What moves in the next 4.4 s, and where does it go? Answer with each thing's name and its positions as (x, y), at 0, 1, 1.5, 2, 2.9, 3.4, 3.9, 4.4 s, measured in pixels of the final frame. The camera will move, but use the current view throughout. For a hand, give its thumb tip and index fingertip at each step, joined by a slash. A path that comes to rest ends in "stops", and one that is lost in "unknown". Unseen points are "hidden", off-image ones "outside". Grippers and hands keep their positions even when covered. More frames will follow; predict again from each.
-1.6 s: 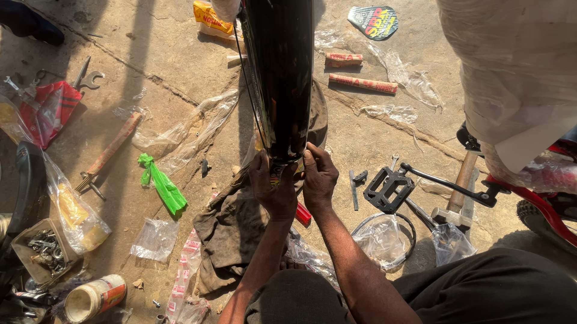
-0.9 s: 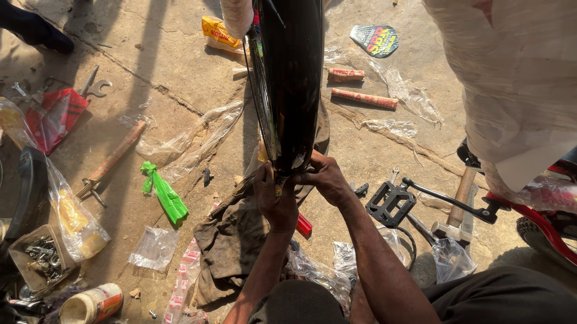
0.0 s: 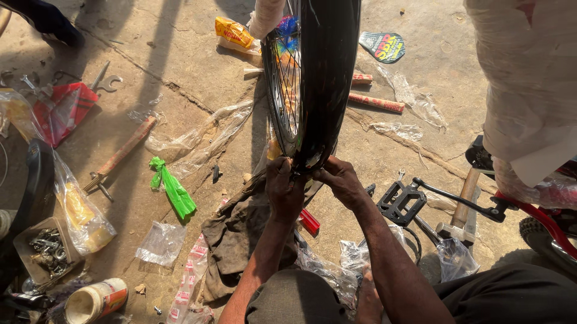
bicycle front wheel with black mudguard: (316, 81) (318, 81) (323, 81) (321, 75) (322, 69) (326, 57) (309, 69) (307, 81)
bolted mud flap with colourful lettering: hidden hidden hidden (297, 188) (301, 192) (305, 183) (317, 184) (325, 188)
left hand: (306, 169)/(293, 156) (289, 172)/(287, 172) (303, 182)/(296, 178) (291, 169)/(285, 166) (291, 169)/(289, 156) (292, 161)/(293, 162) (303, 172)/(303, 159) (303, 179)/(301, 168)
right hand: (314, 171)/(308, 163) (293, 168)/(324, 153) (301, 168)/(319, 152) (297, 173)/(310, 156) (301, 171)/(308, 157) (307, 167)/(314, 149) (320, 175)/(327, 156) (361, 164)/(361, 152)

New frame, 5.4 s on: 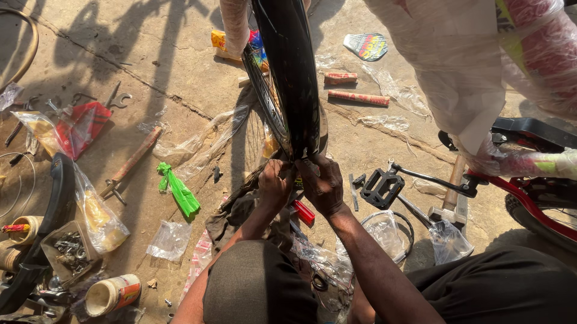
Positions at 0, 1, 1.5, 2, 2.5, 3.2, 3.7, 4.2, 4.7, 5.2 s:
bicycle front wheel with black mudguard: (288, 76) (280, 79) (274, 78) (273, 75) (268, 80) (281, 74) (290, 77) (289, 75) (285, 76) (289, 72)
bolted mud flap with colourful lettering: hidden (296, 182) (292, 182) (291, 181) (290, 180) (302, 171) (307, 178) (307, 176) (308, 173) (311, 170)
left hand: (295, 167)/(287, 170) (293, 171)/(290, 172) (290, 160)/(284, 162) (300, 165)/(292, 157) (295, 161)/(287, 156) (295, 162)/(283, 153) (295, 163)/(295, 155) (298, 161)/(294, 156) (298, 164)/(291, 160) (299, 160)/(296, 157)
right hand: (304, 167)/(297, 158) (304, 165)/(303, 160) (301, 169)/(297, 162) (305, 167)/(300, 160) (303, 165)/(298, 161) (338, 147)/(342, 137) (318, 164)/(319, 150) (316, 157)/(314, 152) (321, 152)/(321, 151) (335, 156)/(334, 141)

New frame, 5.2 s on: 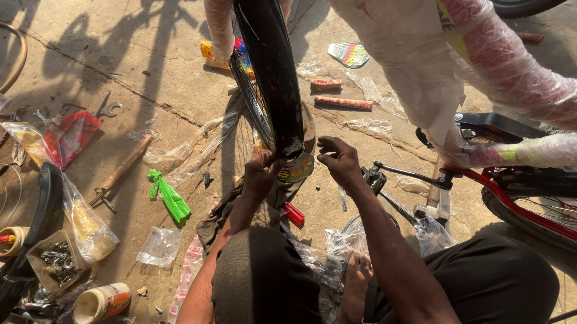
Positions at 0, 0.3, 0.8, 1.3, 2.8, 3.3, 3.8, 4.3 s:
bicycle front wheel with black mudguard: (270, 76) (271, 81) (272, 80) (274, 80) (273, 107) stops
dark brown cloth: (224, 216) (224, 216) (224, 216) (224, 216) (224, 216) (211, 197) (240, 191) (249, 195)
left hand: (285, 161)/(283, 158) (284, 164)/(284, 159) (284, 165)/(279, 162) (288, 165)/(283, 160) (264, 199)/(250, 187) (164, 201)/(164, 198) (278, 233)/(279, 225) (322, 224)/(317, 209)
right hand: (320, 156)/(319, 143) (309, 162)/(308, 155) (299, 160)/(292, 153) (298, 157)/(293, 154) (276, 254)/(280, 252) (292, 212)/(292, 214) (289, 234)/(285, 221) (322, 226)/(325, 223)

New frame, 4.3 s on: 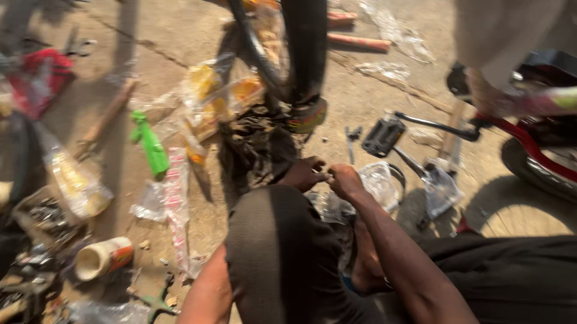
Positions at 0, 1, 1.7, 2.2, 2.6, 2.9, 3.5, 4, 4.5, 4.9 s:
bicycle front wheel with black mudguard: (290, 40) (290, 40) (290, 40) (255, 1) (269, 2) (269, 4) (271, 6) (272, 3) outside outside
metal pliers: hidden hidden (263, 157) (225, 103) (249, 76) (253, 82) (252, 87) (260, 83) (235, 94) (330, 110)
left hand: (329, 177)/(321, 163) (334, 170)/(329, 162) (266, 141)/(269, 146) (197, 73)/(208, 75) (206, 47)/(233, 40) (211, 49)/(235, 43) (204, 67)/(229, 51) (218, 51)/(241, 62) (188, 55)/(220, 80) (317, 71)/(346, 81)
right hand: (326, 180)/(328, 176) (431, 212)/(439, 216) (274, 185)/(278, 177) (299, 111)/(318, 77) (295, 114)/(298, 85) (292, 116)/(295, 87) (292, 114)/(294, 87) (292, 115)/(294, 90) (303, 105)/(309, 69) (318, 120)/(318, 89)

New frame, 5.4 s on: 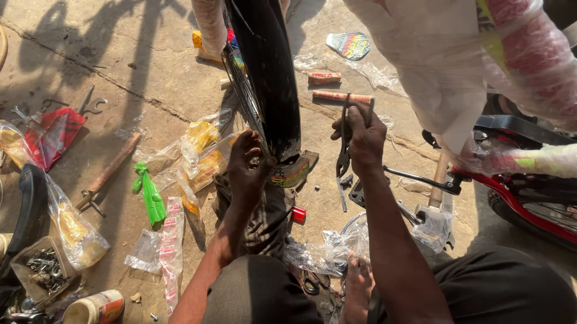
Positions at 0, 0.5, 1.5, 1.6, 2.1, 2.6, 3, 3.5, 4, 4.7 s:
bicycle front wheel with black mudguard: (266, 76) (254, 80) (257, 88) (258, 90) (253, 92) (259, 93) (262, 96) (262, 93) (258, 90) (242, 88)
bolted mud flap with colourful lettering: (289, 172) (283, 170) (263, 186) (245, 183) hidden hidden hidden hidden hidden hidden
metal pliers: (344, 144) (301, 137) (312, 116) (309, 116) (286, 154) (284, 155) (283, 155) (283, 155) (283, 155) hidden
left hand: (275, 160)/(252, 133) (263, 160)/(251, 140) (264, 183)/(248, 175) (263, 181)/(243, 170) (270, 185)/(231, 142) (270, 178)/(245, 139) (270, 179)/(243, 140) (273, 181)/(246, 141) (271, 184)/(247, 142) (303, 180)/(293, 159)
right hand: (350, 111)/(343, 105) (306, 125)/(311, 122) (303, 125)/(304, 133) (310, 133)/(314, 135) (304, 142)/(279, 134) (291, 133)/(269, 131) (277, 136)/(275, 130) (278, 137)/(271, 131) (277, 135)/(267, 124) (306, 194)/(316, 192)

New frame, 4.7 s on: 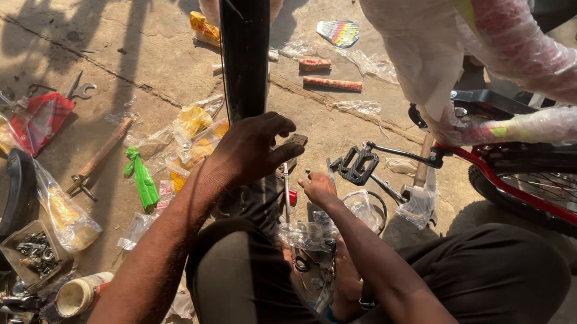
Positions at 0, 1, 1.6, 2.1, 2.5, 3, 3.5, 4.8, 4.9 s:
bicycle front wheel with black mudguard: (245, 63) (245, 63) (254, 65) (249, 63) (228, 48) (232, 31) (237, 17) (252, 55) (248, 74)
mud flap with colourful lettering: (339, 33) (339, 33) (339, 33) (339, 33) (339, 33) hidden hidden hidden (309, 116)
flat grey metal strip: (331, 173) (312, 175) (304, 193) stops
left hand: (299, 149)/(289, 132) (323, 119)/(323, 112) (265, 79)/(241, 57) (278, 90)/(230, 49) (266, 87)/(221, 32) (266, 90)/(213, 34) (252, 71)/(230, 43) (281, 118)/(246, 80) (273, 130)/(239, 99)
right hand: (302, 180)/(311, 178) (311, 194)/(307, 181) (464, 3)/outside (419, 32)/(453, 4) (325, 113)/(328, 110) (312, 98)/(321, 92) (305, 105)/(311, 96) (290, 108)/(283, 97) (294, 106)/(294, 96)

